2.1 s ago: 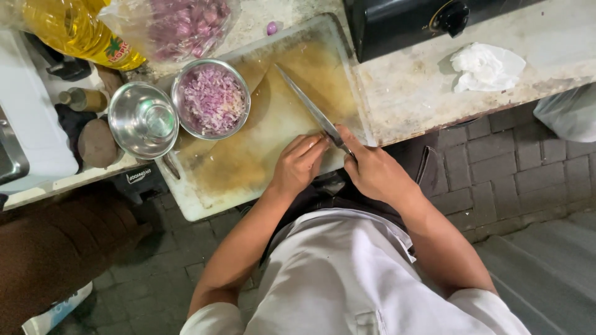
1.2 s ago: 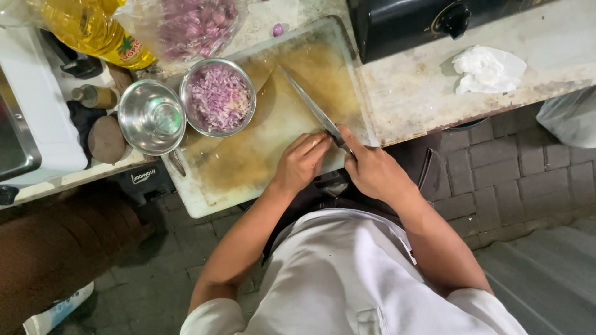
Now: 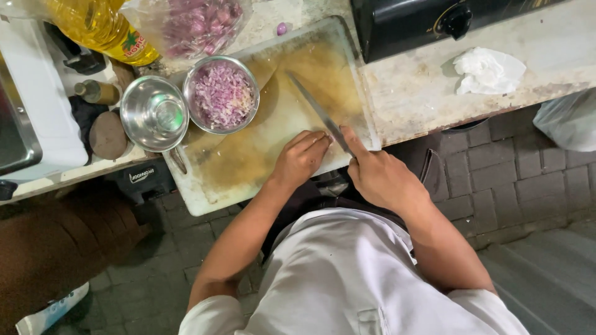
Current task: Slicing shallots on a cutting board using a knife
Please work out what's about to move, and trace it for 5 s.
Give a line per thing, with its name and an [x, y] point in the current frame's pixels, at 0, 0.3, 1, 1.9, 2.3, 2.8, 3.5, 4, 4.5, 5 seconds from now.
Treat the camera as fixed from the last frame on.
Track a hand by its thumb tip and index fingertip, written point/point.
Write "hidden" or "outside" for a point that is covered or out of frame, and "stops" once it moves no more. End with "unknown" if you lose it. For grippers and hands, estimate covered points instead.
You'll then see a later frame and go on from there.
steel chef's knife with black handle: [330, 126] [329, 127] [331, 129] [318, 116] [324, 129] [318, 115] [321, 125] [318, 120] [329, 120] [356, 122]
left hand: [328, 137]/[331, 140] [329, 139]/[334, 140] [327, 135]/[329, 139] [323, 138]/[327, 142] [322, 138]/[325, 139] [322, 139]/[325, 139] [321, 138]/[322, 140] [320, 139]/[321, 140] [323, 139]/[322, 137] [348, 157]/[345, 154]
right hand: [358, 164]/[344, 126] [354, 165]/[343, 129] [353, 168]/[344, 135] [343, 156]/[335, 125] [349, 167]/[338, 133] [339, 158]/[333, 128] [345, 168]/[335, 134] [337, 163]/[329, 129] [359, 160]/[361, 138] [376, 164]/[383, 148]

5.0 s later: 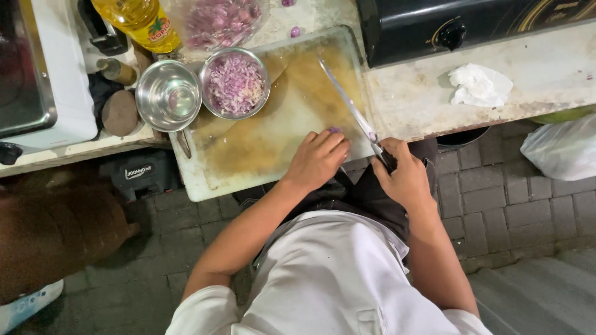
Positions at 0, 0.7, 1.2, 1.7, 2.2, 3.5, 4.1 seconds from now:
steel chef's knife with black handle: [359, 119] [332, 112] [341, 110] [358, 110] [348, 125] [359, 144] [368, 133]
left hand: [350, 149]/[348, 147] [322, 138]/[325, 137] [327, 132]/[330, 128] [329, 140]/[331, 135] [333, 140]/[334, 131] [345, 131]/[341, 134] [340, 132]/[335, 137]
right hand: [375, 159]/[383, 144] [352, 153]/[351, 131] [351, 151]/[345, 156] [365, 153]/[362, 136] [363, 166]/[360, 141] [377, 180]/[370, 164] [382, 175]/[379, 154]

